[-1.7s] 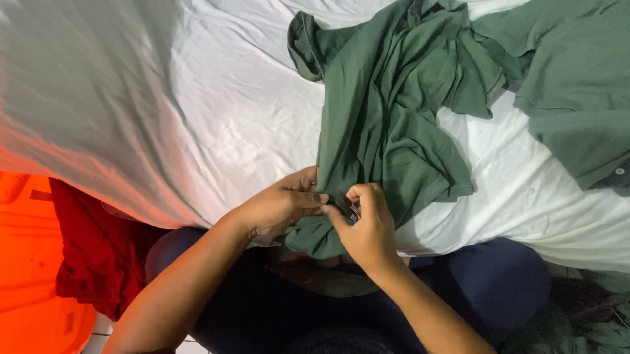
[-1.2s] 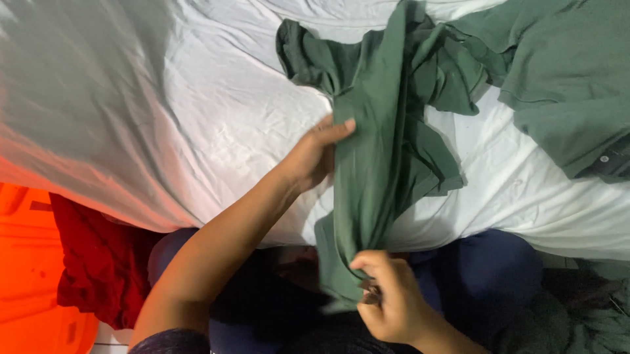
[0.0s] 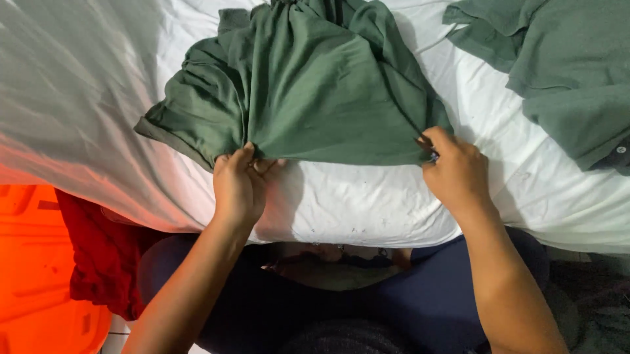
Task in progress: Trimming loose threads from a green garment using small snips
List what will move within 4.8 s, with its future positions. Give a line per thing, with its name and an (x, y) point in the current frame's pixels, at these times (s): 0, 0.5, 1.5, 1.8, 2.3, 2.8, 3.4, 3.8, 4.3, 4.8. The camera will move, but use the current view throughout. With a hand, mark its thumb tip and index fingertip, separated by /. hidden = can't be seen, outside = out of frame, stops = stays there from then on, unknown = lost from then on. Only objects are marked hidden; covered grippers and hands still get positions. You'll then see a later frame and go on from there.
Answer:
green polo shirt: (310, 88) (309, 92) (319, 97) (324, 99) (318, 90) (327, 91) (332, 99) (337, 100) (346, 98) (344, 42)
small thread snips: (428, 150) (408, 160) (454, 125) (392, 166) (449, 141) (435, 141) (399, 161) (377, 170) (405, 141) (432, 91)
left hand: (250, 145)/(244, 155) (259, 155)/(262, 166) (294, 163)/(303, 190) (333, 169)/(333, 196) (260, 140)/(282, 127) (289, 165)/(310, 159) (373, 244)/(385, 245) (271, 143)/(257, 148) (284, 114)/(272, 112) (228, 36)/(223, 36)
right hand: (432, 158)/(425, 139) (419, 164)/(407, 155) (427, 133)/(423, 139) (367, 193)/(370, 165) (444, 132)/(443, 132) (424, 135)/(427, 113) (377, 157)/(385, 154) (358, 175)/(366, 170) (376, 146)/(384, 144) unknown

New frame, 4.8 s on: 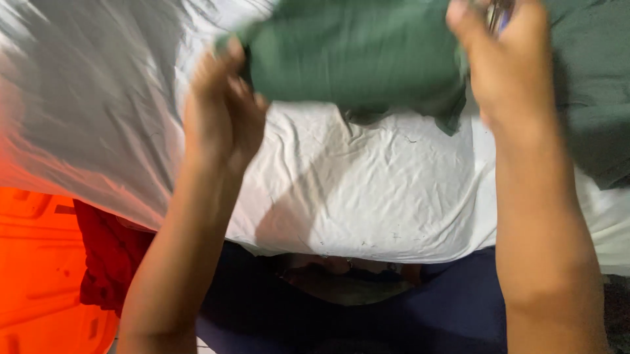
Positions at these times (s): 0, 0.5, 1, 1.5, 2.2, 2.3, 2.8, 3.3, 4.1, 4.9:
green polo shirt: (354, 54) (364, 66) (348, 93) (344, 111) (348, 107) (346, 110) (345, 115) (342, 114) (351, 115) (340, 108)
small thread snips: (441, 102) (477, 36) (457, 129) (448, 155) (431, 199) (445, 194) (435, 144) (402, 139) (452, 152) (470, 139)
left hand: (243, 48)/(238, 48) (293, 37)/(304, 35) (265, 124)/(278, 123) (295, 160)/(273, 136) (302, 172)/(279, 146) (299, 170)/(276, 145) (272, 154)/(257, 169) (315, 180)/(321, 164) (375, 226)/(375, 202) (334, 169)/(345, 151)

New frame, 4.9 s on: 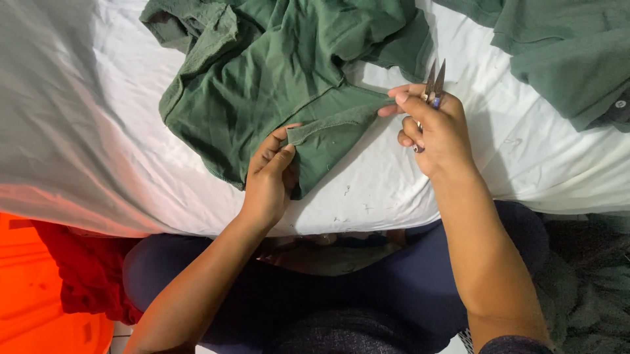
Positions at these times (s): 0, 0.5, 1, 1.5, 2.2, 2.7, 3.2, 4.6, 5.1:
green polo shirt: (285, 77) (286, 78) (290, 76) (287, 74) (285, 81) (284, 84) (291, 80) (312, 57) (318, 78)
small thread snips: (432, 95) (349, 139) (366, 177) (387, 144) (412, 105) (365, 154) (342, 180) (358, 130) (410, 95)
left hand: (290, 146)/(300, 126) (289, 144)/(300, 126) (286, 142)/(295, 122) (283, 139)/(287, 117) (348, 203)/(353, 152) (200, 133)/(178, 102) (254, 145)/(243, 113) (243, 122)/(234, 107) (189, 94)/(204, 97)
right hand: (399, 96)/(392, 91) (332, 133)/(330, 128) (339, 192)/(337, 194) (348, 208)/(356, 215) (389, 107)/(393, 94) (364, 159)/(364, 156) (343, 181)/(343, 178) (356, 145)/(353, 101) (411, 125)/(384, 106)

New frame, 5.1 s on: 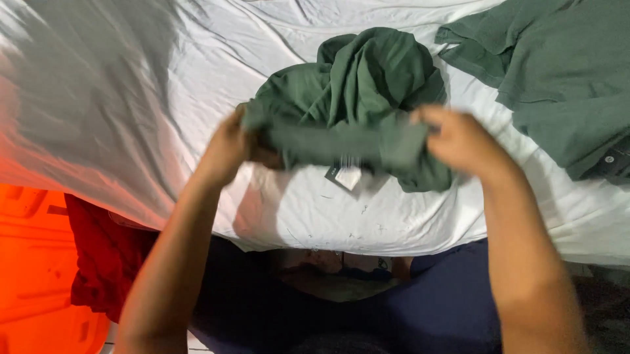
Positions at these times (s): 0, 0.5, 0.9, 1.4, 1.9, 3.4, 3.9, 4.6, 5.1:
green polo shirt: (354, 108) (354, 45) (342, 107) (341, 108) (338, 110) (337, 113) (335, 114) stops
small thread snips: (429, 129) (420, 159) (415, 178) (391, 177) (385, 188) (325, 214) (303, 184) (335, 216) (358, 185)
left hand: (249, 109)/(258, 114) (159, 38)/(175, 45) (257, 186)/(266, 172) (262, 167)/(262, 166) (257, 172)/(276, 155) (267, 147)/(274, 143) (253, 156)/(258, 145) (259, 166)/(263, 144) (278, 156)/(288, 161)
right hand: (428, 153)/(406, 136) (464, 66)/(450, 43) (424, 185)/(415, 181) (385, 180)/(382, 177) (377, 189)/(378, 184) (333, 215)/(333, 214) (307, 180)/(301, 175) (327, 222)/(320, 219) (357, 186)/(354, 166)

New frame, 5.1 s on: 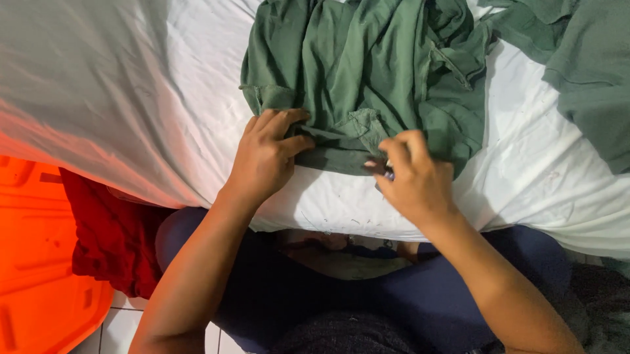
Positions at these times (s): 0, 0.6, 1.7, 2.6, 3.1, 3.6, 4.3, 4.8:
green polo shirt: (364, 84) (368, 84) (365, 72) stops
small thread snips: (382, 170) (432, 137) (403, 119) (374, 112) (406, 131) (380, 119) (394, 122) (384, 127)
left hand: (298, 135)/(309, 141) (320, 148)/(325, 101) (332, 93)/(342, 93) (334, 116)/(343, 97) (331, 107)/(341, 87) (335, 102)/(343, 92) (334, 104)/(346, 97) (343, 114)/(346, 100)
right hand: (380, 171)/(381, 150) (422, 133)/(411, 128) (384, 108)/(380, 112) (367, 102)/(366, 94) (380, 144)/(381, 152) (365, 106)/(362, 101) (382, 111)/(378, 115) (370, 110)/(364, 106)

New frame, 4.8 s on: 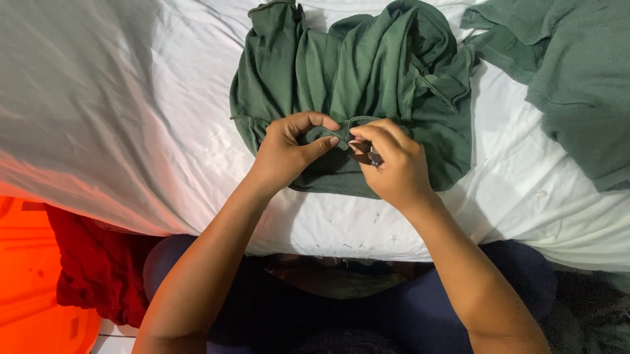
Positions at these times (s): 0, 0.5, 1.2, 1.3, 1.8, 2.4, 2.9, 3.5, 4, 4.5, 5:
small thread snips: (372, 155) (384, 151) (377, 153) (369, 159) (384, 174) (363, 167) (362, 166) (368, 158) (384, 151) (355, 164) (356, 170)
left hand: (331, 142)/(334, 127) (331, 144)/(333, 130) (332, 146)/(334, 132) (333, 147)/(334, 134) (331, 145)/(333, 131) (336, 150)/(340, 136) (337, 151)/(340, 136) (338, 151)/(340, 135) (335, 145)/(336, 128) (315, 112)/(327, 106) (327, 172)/(332, 103)
right hand: (357, 138)/(351, 135) (373, 143)/(373, 147) (359, 135)/(357, 142) (355, 138)/(351, 147) (357, 174)/(359, 189) (361, 144)/(355, 150) (356, 144)/(350, 152) (363, 141)/(358, 150) (377, 130)/(374, 142) (355, 156)/(348, 149) (358, 163)/(348, 159)

